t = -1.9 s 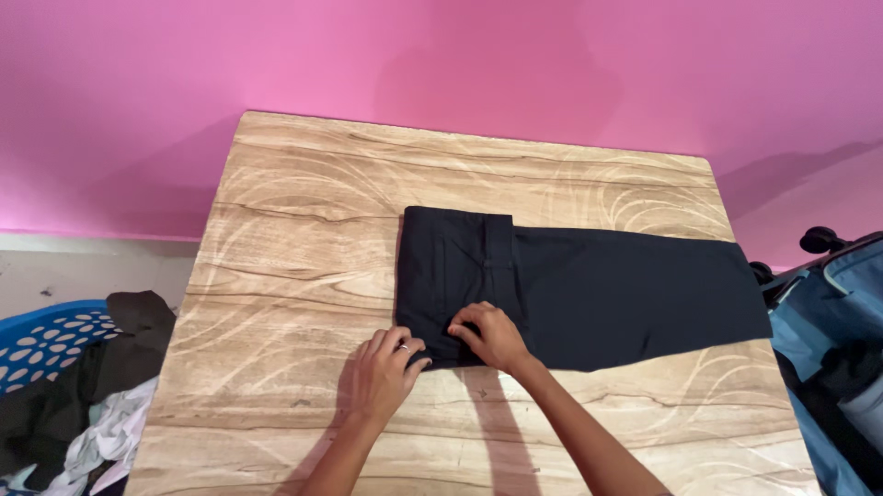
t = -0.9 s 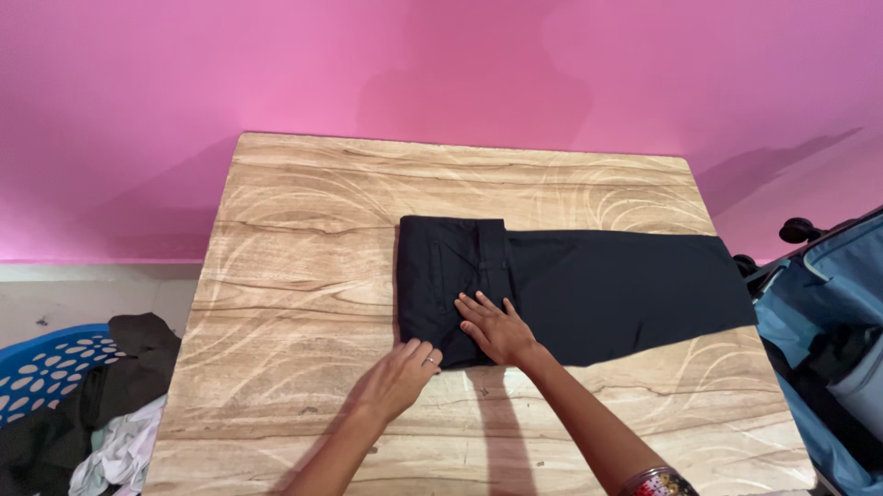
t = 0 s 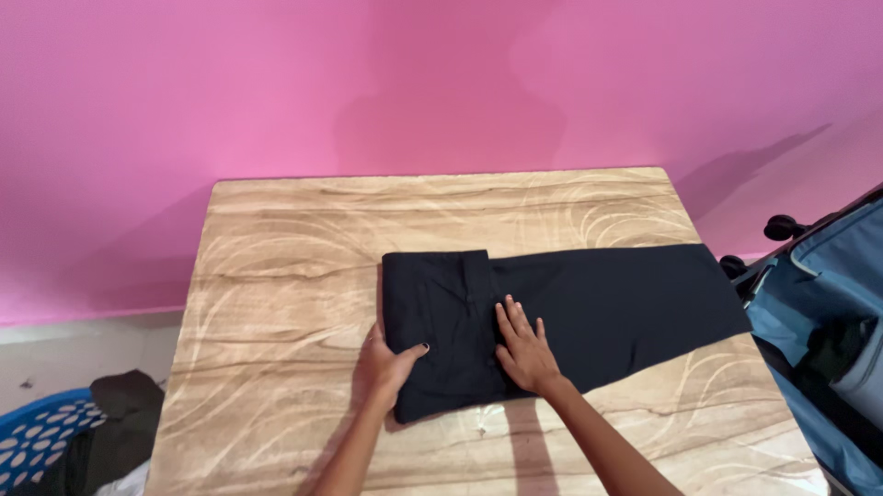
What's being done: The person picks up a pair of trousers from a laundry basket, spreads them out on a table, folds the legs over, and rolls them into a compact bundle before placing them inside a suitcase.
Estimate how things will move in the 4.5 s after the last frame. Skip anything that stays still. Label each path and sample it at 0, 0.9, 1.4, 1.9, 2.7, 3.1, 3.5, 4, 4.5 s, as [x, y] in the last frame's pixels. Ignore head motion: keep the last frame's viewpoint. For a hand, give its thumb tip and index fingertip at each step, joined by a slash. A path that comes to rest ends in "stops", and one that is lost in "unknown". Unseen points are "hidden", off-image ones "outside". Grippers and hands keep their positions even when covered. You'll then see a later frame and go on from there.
dark navy trousers: [538, 320] [587, 289] [588, 306] [541, 297] [513, 319] [517, 320] [522, 316] [521, 326] [521, 327]
left hand: [421, 347]/[375, 314] [632, 334]/[599, 282] [536, 264]/[518, 235] [466, 301]/[438, 289] [455, 365]/[422, 349] [434, 353]/[418, 351] [437, 370]/[421, 381] [429, 388]/[421, 399] [431, 411]/[420, 414]
right hand: [497, 348]/[500, 303] [613, 255]/[579, 282] [601, 335]/[598, 311] [557, 334]/[550, 293] [545, 368]/[592, 335] [584, 365]/[587, 356] [575, 401]/[598, 397] [621, 402]/[617, 401] [618, 429]/[624, 426]

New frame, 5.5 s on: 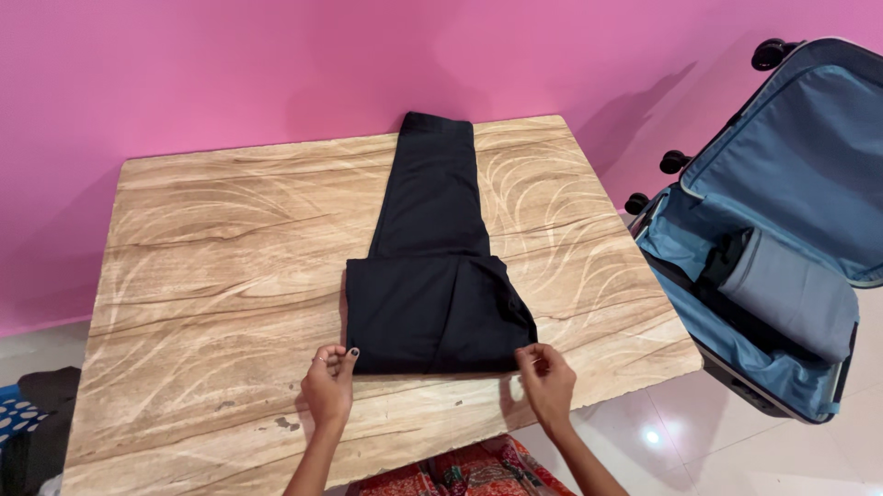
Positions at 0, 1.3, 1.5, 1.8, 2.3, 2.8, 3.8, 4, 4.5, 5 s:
dark navy trousers: [433, 270] [436, 266] [435, 252] [436, 248] [429, 208] [415, 172] [415, 140] [411, 159] [432, 177] [436, 90]
left hand: [354, 351]/[344, 353] [398, 358]/[418, 321] [406, 304]/[416, 296] [412, 235]/[430, 225] [380, 171]/[408, 161] [369, 99]/[384, 107] [360, 10]/[390, 24] [356, 32]/[391, 40] [392, 145]/[393, 77] outside
right hand: [528, 348]/[528, 347] [504, 358]/[489, 330] [512, 331]/[501, 316] [524, 255]/[513, 235] [516, 229]/[528, 216] [474, 135]/[495, 111] [573, 37]/[543, 68] [538, 30]/[549, 64] [477, 107]/[484, 78] outside

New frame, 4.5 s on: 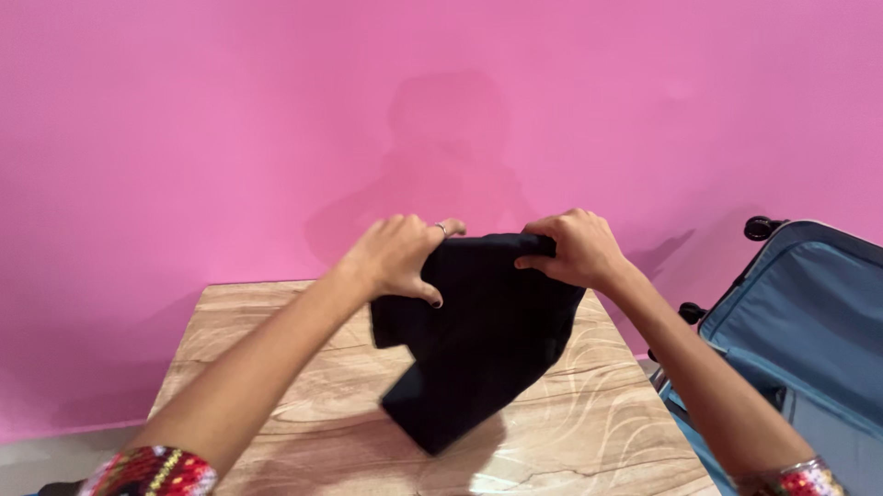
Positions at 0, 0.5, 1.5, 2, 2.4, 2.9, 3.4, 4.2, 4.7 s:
dark navy trousers: [476, 324] [483, 246] [493, 401] [491, 404] [495, 401] [502, 336] [469, 319] [512, 293] [486, 359]
left hand: [443, 295]/[448, 238] [440, 177]/[450, 167] outside/[464, 480] [441, 407]/[407, 384] [468, 375]/[469, 346] [477, 282]/[469, 301] [448, 283]/[430, 274] [424, 245]/[429, 238] [385, 335]/[374, 322]
right hand: [519, 266]/[526, 241] [552, 175]/[540, 170] outside/[512, 474] [530, 415]/[555, 386] [547, 402]/[570, 368] [527, 344]/[524, 308] [536, 387]/[532, 375] [691, 266]/[683, 253] [573, 372]/[568, 369]

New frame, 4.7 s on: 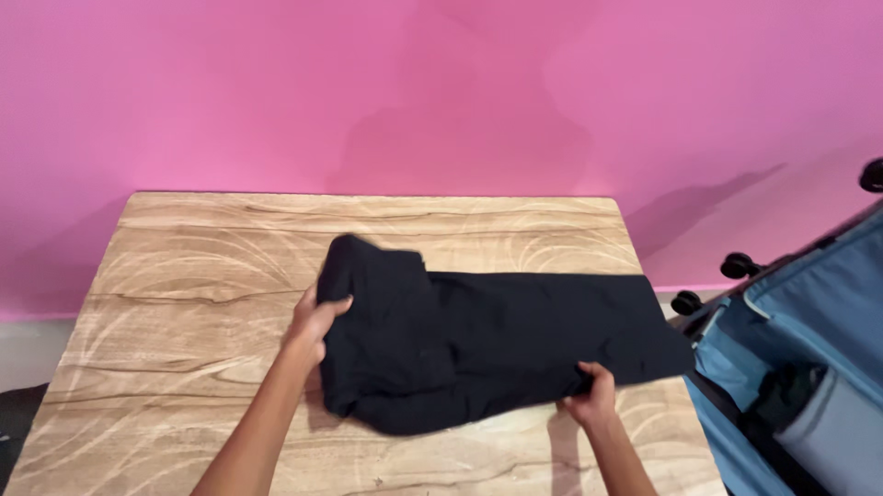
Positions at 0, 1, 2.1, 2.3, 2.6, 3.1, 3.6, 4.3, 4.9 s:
dark navy trousers: [476, 338] [385, 346] [360, 353] [367, 352] [384, 344] [429, 342] [424, 333] [418, 323] [432, 332]
left hand: [351, 300]/[340, 279] [208, 440]/[169, 347] [198, 416]/[197, 362] [192, 356]/[142, 314] [223, 349]/[233, 312] [397, 431]/[404, 374] [333, 269]/[330, 250] [310, 342]/[307, 336] [311, 360]/[306, 369]
right hand: [579, 361]/[574, 355] [415, 353]/[427, 335] [282, 387]/[300, 336] [251, 347]/[282, 304] [287, 338]/[310, 307] [422, 322]/[443, 323] [417, 349]/[444, 346] [477, 356]/[485, 356] [523, 394]/[528, 394]

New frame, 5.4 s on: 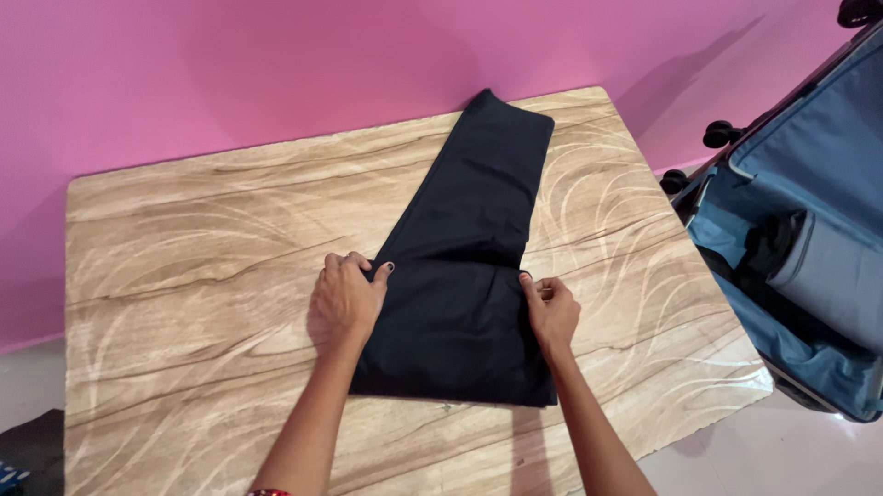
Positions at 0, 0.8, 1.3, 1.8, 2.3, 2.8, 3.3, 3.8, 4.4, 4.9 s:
dark navy trousers: [462, 276] [458, 276] [458, 273] [466, 272] [466, 280] [466, 288] [472, 293] [466, 293] [468, 294] [469, 360]
left hand: [390, 268]/[368, 270] [373, 264]/[357, 268] [369, 277]/[346, 260] [377, 356]/[353, 359] [368, 353]/[355, 355] [362, 369]/[345, 362] [366, 385]/[356, 392] [460, 416]/[452, 329] [404, 390]/[442, 350] [396, 370]/[415, 355]
right hand: [523, 276]/[536, 290] [532, 268]/[530, 270] [550, 298]/[552, 288] [538, 385]/[549, 382] [546, 377]/[549, 382] [546, 401]/[550, 407] [565, 401]/[567, 401] [491, 382]/[537, 319] [516, 399]/[496, 359] [587, 403]/[574, 365]

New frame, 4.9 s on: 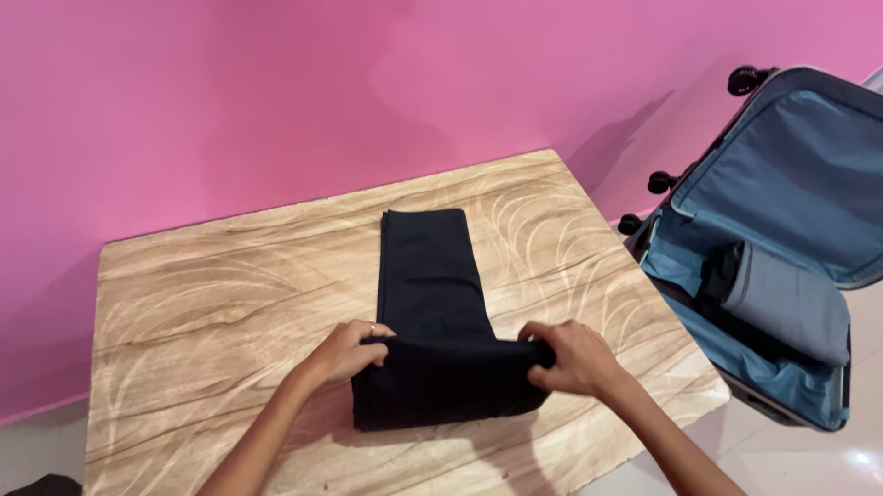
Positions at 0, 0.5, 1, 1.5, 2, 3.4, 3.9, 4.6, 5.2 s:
dark navy trousers: [441, 347] [435, 320] [435, 312] [434, 308] [435, 312] [431, 319] [429, 314] [440, 318] [434, 299]
left hand: [381, 360]/[398, 350] [374, 327]/[344, 308] [360, 319]/[354, 330] [364, 324]/[357, 328] [371, 310]/[356, 315] [356, 294]/[356, 301] [396, 408]/[399, 334] [382, 320]/[373, 304] [386, 311]/[347, 296]
right hand: [539, 372]/[527, 343] [501, 305]/[524, 280] [502, 307]/[503, 310] [490, 297]/[494, 307] [497, 285]/[501, 297] [496, 273]/[494, 284] [479, 384]/[465, 310] [514, 309]/[503, 287] [505, 284]/[503, 291]

